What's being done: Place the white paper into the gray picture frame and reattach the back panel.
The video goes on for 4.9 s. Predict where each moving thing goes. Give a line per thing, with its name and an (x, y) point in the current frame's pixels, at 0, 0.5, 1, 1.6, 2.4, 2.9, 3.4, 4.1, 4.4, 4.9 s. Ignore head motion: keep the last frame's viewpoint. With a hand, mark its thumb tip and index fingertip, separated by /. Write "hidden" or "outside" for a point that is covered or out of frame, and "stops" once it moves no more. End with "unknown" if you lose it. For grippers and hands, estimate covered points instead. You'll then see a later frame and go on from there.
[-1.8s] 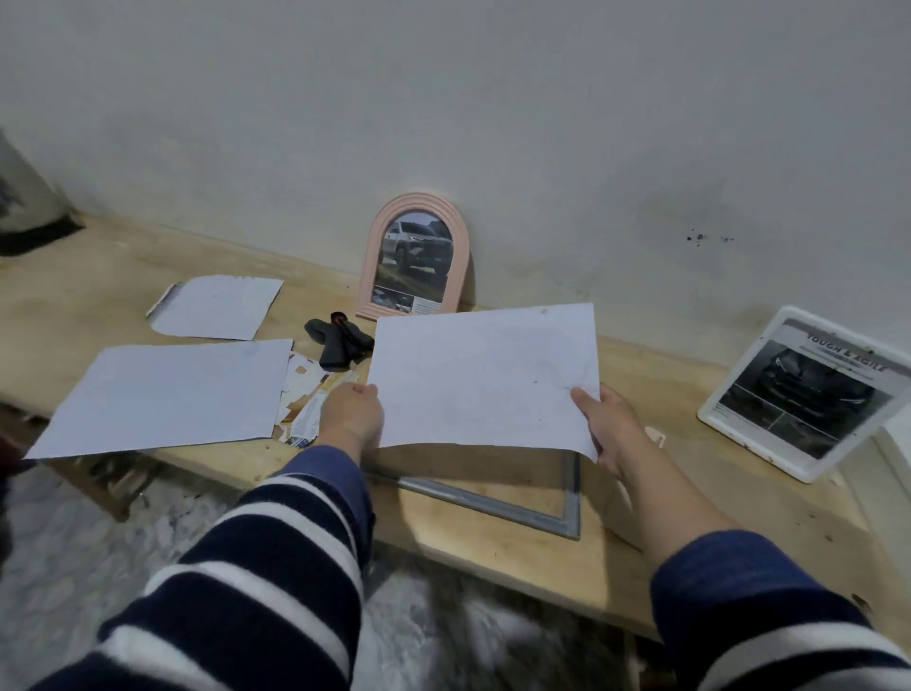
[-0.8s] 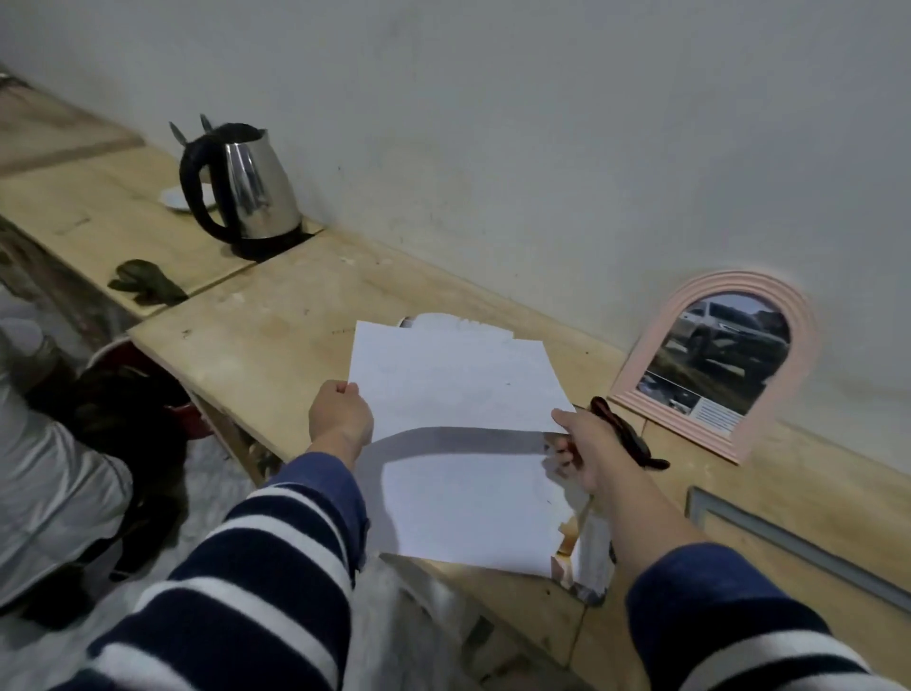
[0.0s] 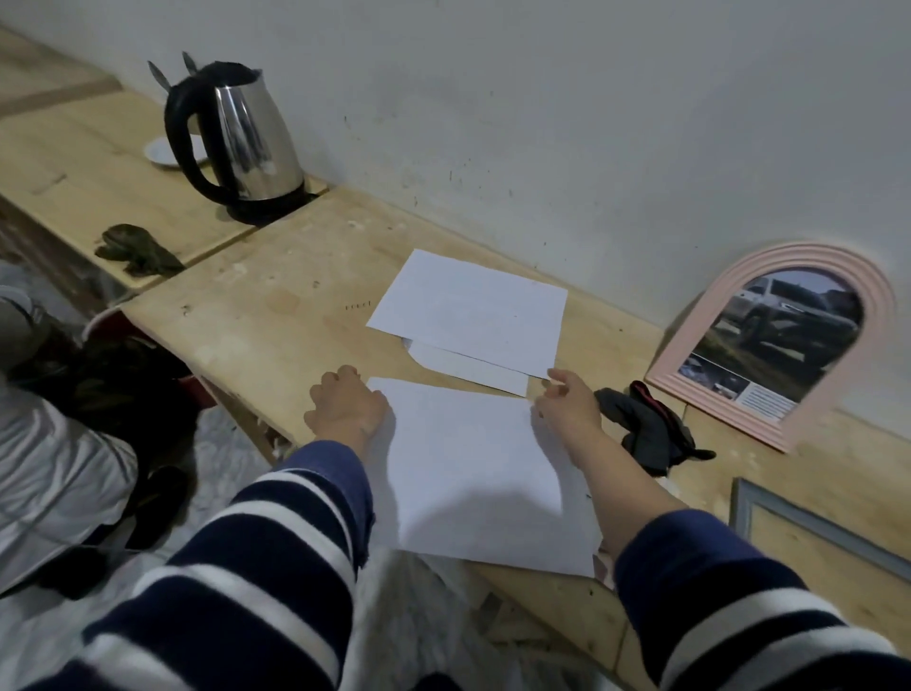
white paper sheet with printed logo side: (477, 473) (468, 483) (509, 455) (895, 619) outside outside outside stops
left hand: (372, 388)/(353, 373) (383, 436)/(345, 423) (386, 376)/(397, 385) (683, 468)/(691, 486) (773, 638)/(724, 554) (777, 645)/(739, 579) outside outside outside outside
right hand: (545, 401)/(553, 372) (555, 470)/(571, 423) (590, 439)/(606, 431) outside outside outside outside outside outside outside

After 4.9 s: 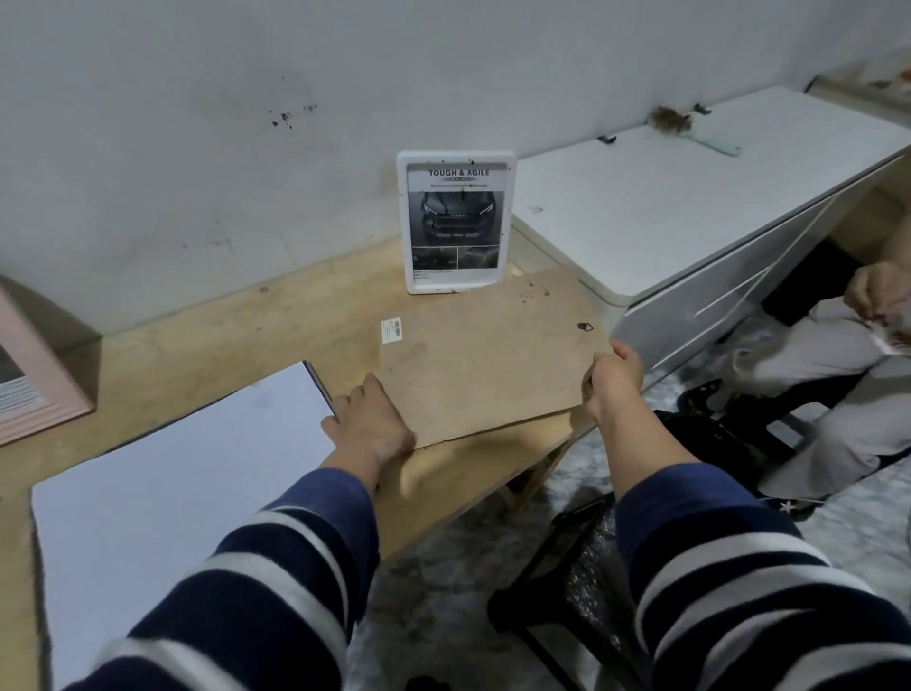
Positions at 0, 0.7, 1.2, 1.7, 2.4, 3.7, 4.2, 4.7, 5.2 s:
brown back panel: (487, 356) (316, 394) (222, 467) (208, 480) (208, 493) (204, 491) (199, 495) stops
left hand: (414, 433)/(380, 389) (197, 457)/(176, 458) (91, 556)/(40, 569) (127, 576)/(49, 583) (142, 609)/(54, 588) (231, 562)/(126, 511) (217, 560)/(138, 488) (312, 439)/(319, 401) (316, 455)/(323, 412)
right hand: (601, 364)/(605, 341) (431, 375)/(434, 342) (341, 417)/(340, 386) (337, 438)/(334, 399) (294, 479)/(345, 416) (242, 552)/(249, 503) (324, 454)/(300, 445) (359, 442)/(354, 437) (368, 437)/(341, 422)

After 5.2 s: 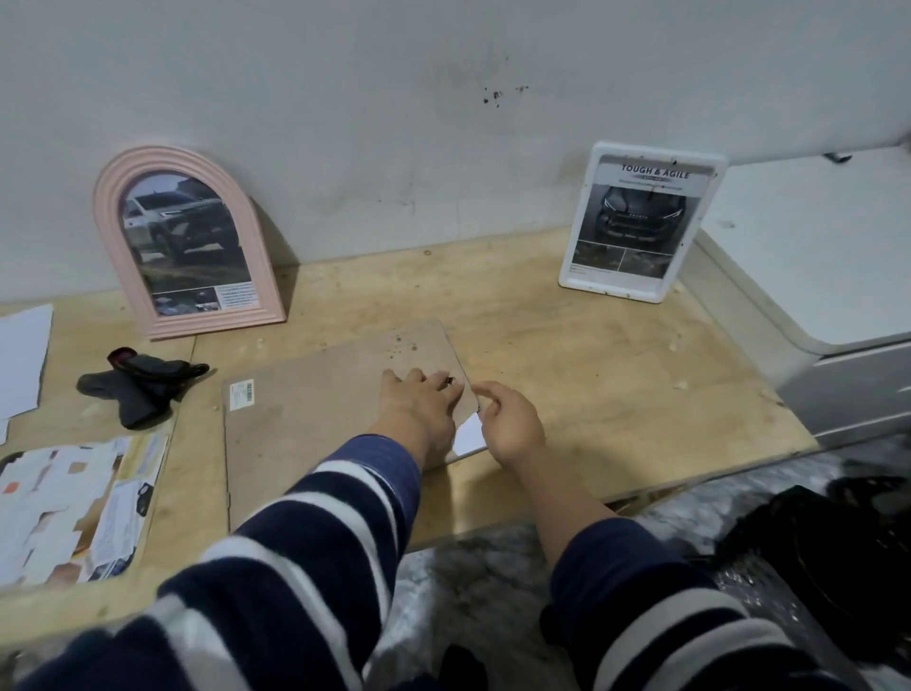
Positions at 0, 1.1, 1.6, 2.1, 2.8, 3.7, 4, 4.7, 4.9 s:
left hand: (448, 411)/(461, 375) (440, 367)/(438, 334) (388, 365)/(370, 322) (390, 404)/(372, 339) (283, 394)/(269, 362) (215, 401)/(218, 393) (229, 386)/(225, 383) (253, 387)/(230, 394) (235, 393)/(218, 386)
right hand: (495, 410)/(473, 389) (464, 372)/(445, 345) (412, 355)/(407, 323) (382, 395)/(390, 342) (327, 393)/(305, 357) (301, 381)/(277, 361) (269, 410)/(260, 368) (268, 416)/(259, 379) (268, 418)/(266, 375)

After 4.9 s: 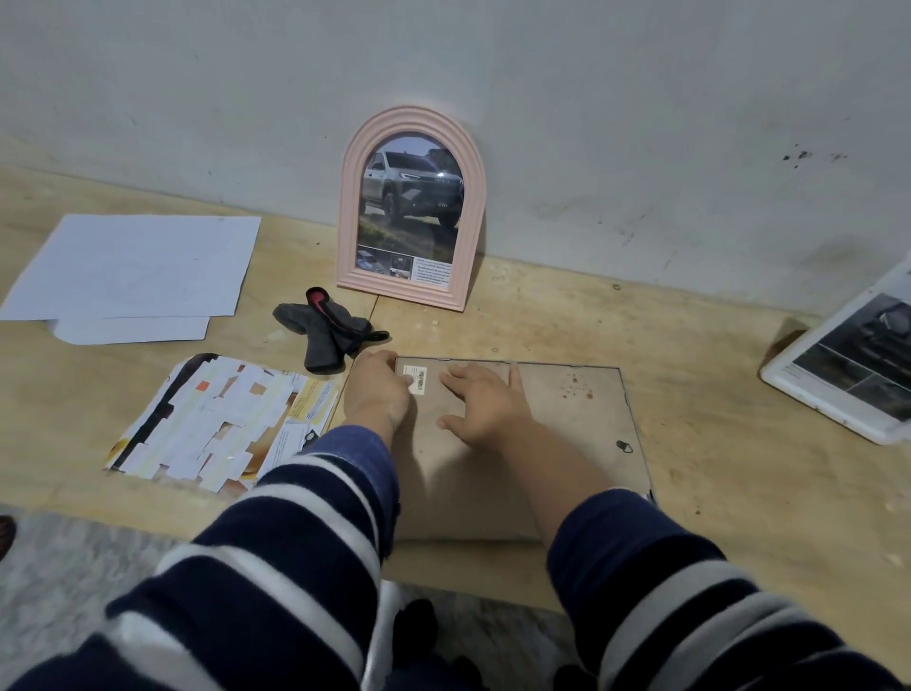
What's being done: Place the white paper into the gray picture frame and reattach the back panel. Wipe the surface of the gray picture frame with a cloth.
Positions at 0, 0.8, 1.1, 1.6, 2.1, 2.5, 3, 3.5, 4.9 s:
white paper sheet with printed logo side: hidden hidden hidden hidden (552, 367) (384, 401) (106, 470) (48, 461) (515, 426)
gray picture frame: (491, 446) (491, 446) (506, 438) (516, 390) (511, 326) (381, 356) (177, 434) (147, 443) (492, 425)
brown back panel: (491, 446) (491, 446) (511, 447) (521, 386) hidden hidden hidden hidden hidden
dark gray and red cloth: (327, 329) (327, 329) (327, 329) (327, 329) (327, 329) (327, 329) (327, 329) (322, 339) (613, 393)
left hand: (409, 372)/(392, 356) (397, 429)/(389, 424) (415, 451)/(389, 453) (355, 412)/(388, 376) (354, 298)/(367, 262) (194, 345)/(227, 315) outside outside (385, 379)/(394, 387)
right hand: (439, 413)/(442, 366) (586, 447)/(604, 422) (634, 474)/(655, 458) (712, 466)/(674, 416) (696, 352)/(680, 317) (559, 335)/(557, 286) (351, 345)/(333, 322) (311, 334)/(296, 324) (628, 384)/(603, 370)

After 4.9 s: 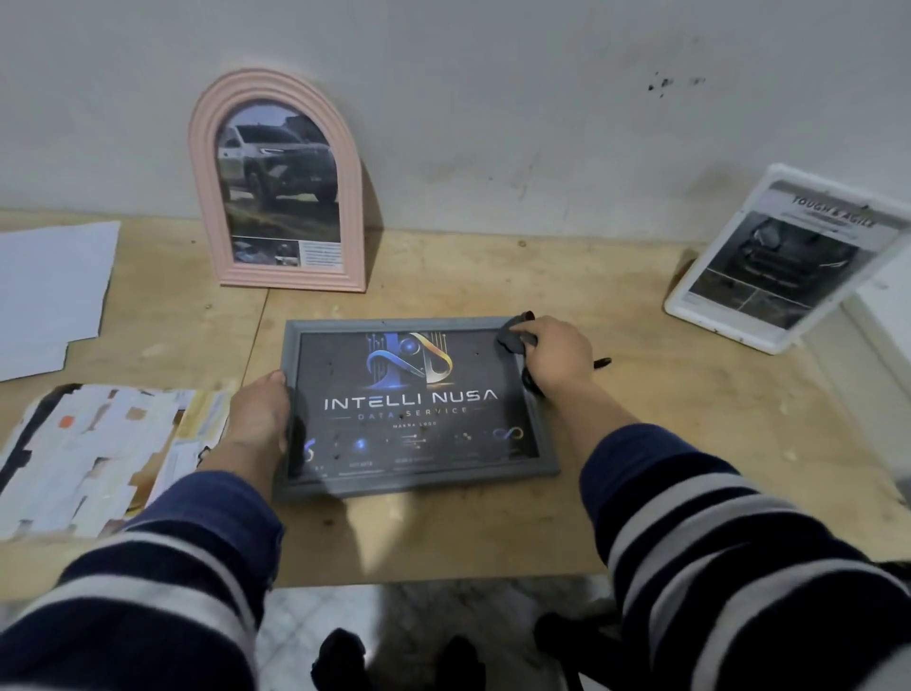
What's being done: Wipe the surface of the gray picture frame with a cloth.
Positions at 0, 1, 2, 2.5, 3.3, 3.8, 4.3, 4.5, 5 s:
white paper sheet with printed logo side: (411, 400) (410, 408) (431, 398) stops
gray picture frame: (413, 403) (415, 403) (432, 378) (434, 377) (447, 394) stops
dark gray and red cloth: (527, 349) (560, 499) (544, 445) (425, 480) (344, 472) (289, 383) (305, 362) (292, 389) (295, 471)
left hand: (283, 377)/(294, 383) (295, 378)/(306, 383) (339, 490)/(307, 406) (339, 479)/(303, 402) (340, 487)/(307, 404) (342, 476)/(310, 400) (335, 479)/(301, 404) (339, 479)/(288, 395) (334, 482)/(275, 396)
right hand: (538, 338)/(514, 328) (564, 465)/(547, 457) (557, 432)/(553, 406) (443, 466)/(432, 432) (372, 416)/(371, 402) (316, 330)/(299, 334) (334, 357)/(328, 345) (324, 376)/(321, 374) (345, 472)/(311, 432)

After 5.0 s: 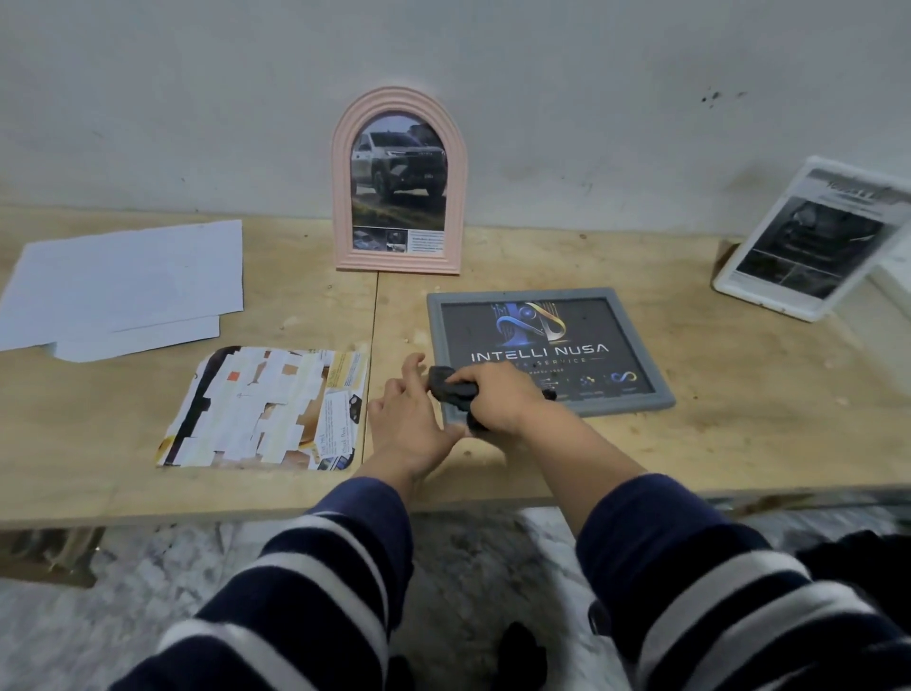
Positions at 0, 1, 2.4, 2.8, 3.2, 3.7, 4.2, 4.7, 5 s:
dark gray and red cloth: (463, 395) (471, 356) (505, 367) (556, 390) (533, 319) (543, 360) (595, 364) (568, 347) (585, 379)
left hand: (468, 421)/(415, 350) (488, 416)/(445, 342) (490, 425)/(446, 361) (491, 421)/(449, 353) (545, 414)/(442, 345) (554, 412)/(443, 347) stops
right hand: (481, 410)/(444, 381) (477, 357)/(454, 335) (513, 380)/(485, 361) (565, 373)/(535, 377) (538, 313)/(521, 304) (548, 361)/(519, 350) (598, 340)/(572, 343) (575, 344)/(553, 335) (591, 382)/(560, 371)

